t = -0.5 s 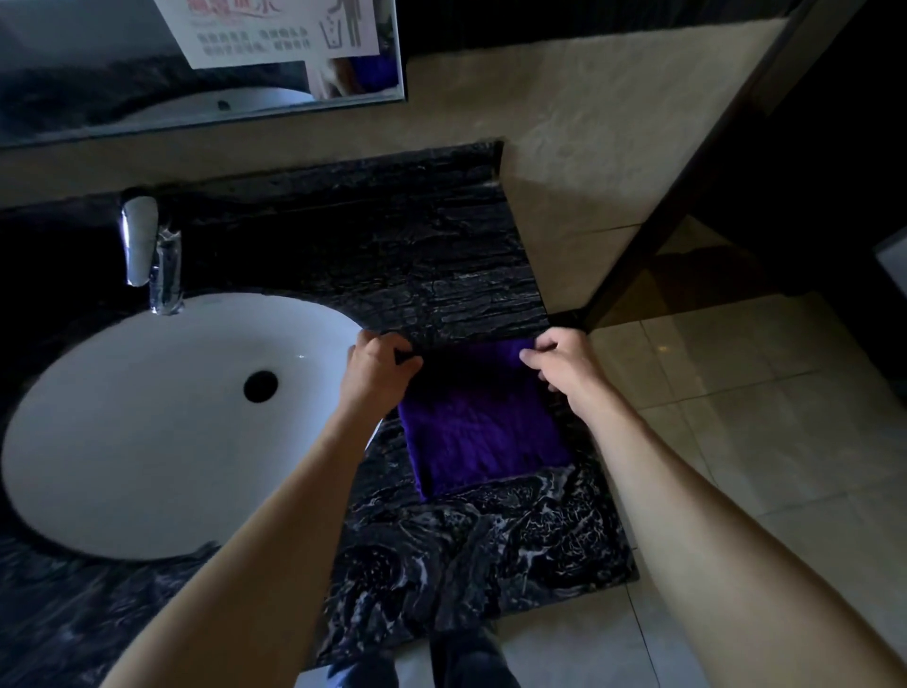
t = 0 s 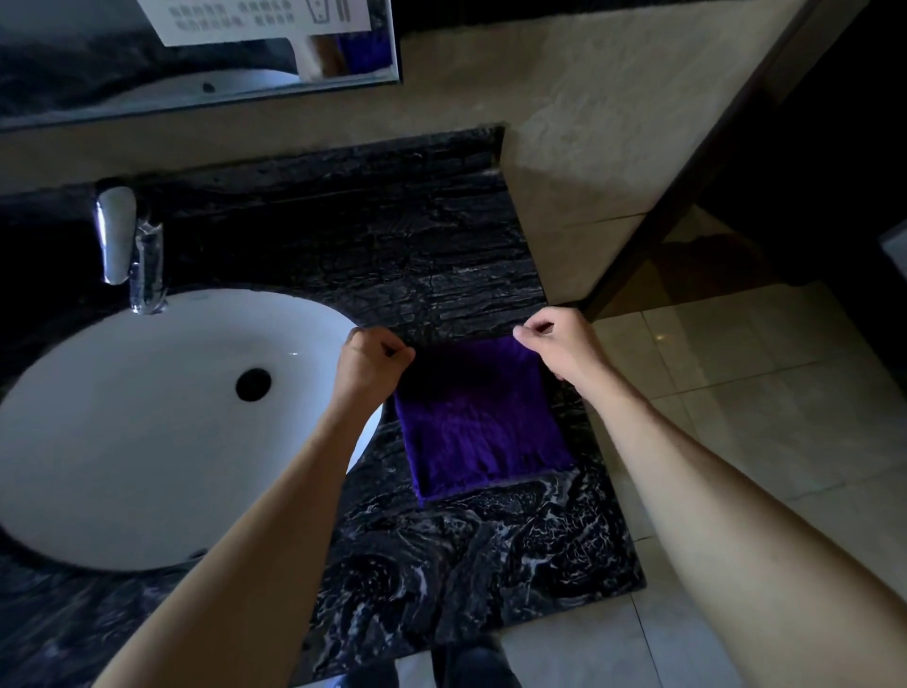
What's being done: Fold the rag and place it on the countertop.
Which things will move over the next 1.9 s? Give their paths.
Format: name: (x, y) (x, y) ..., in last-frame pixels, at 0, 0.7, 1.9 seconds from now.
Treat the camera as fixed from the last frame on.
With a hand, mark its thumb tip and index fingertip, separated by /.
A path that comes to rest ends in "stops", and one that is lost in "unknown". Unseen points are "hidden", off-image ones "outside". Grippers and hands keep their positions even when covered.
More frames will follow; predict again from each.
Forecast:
purple rag: (482, 416) (470, 394) (408, 235)
left hand: (404, 355)/(404, 357) (463, 411)/(438, 369) (402, 242)/(387, 213)
right hand: (514, 330)/(521, 336) (479, 397)/(488, 351) (415, 235)/(419, 202)

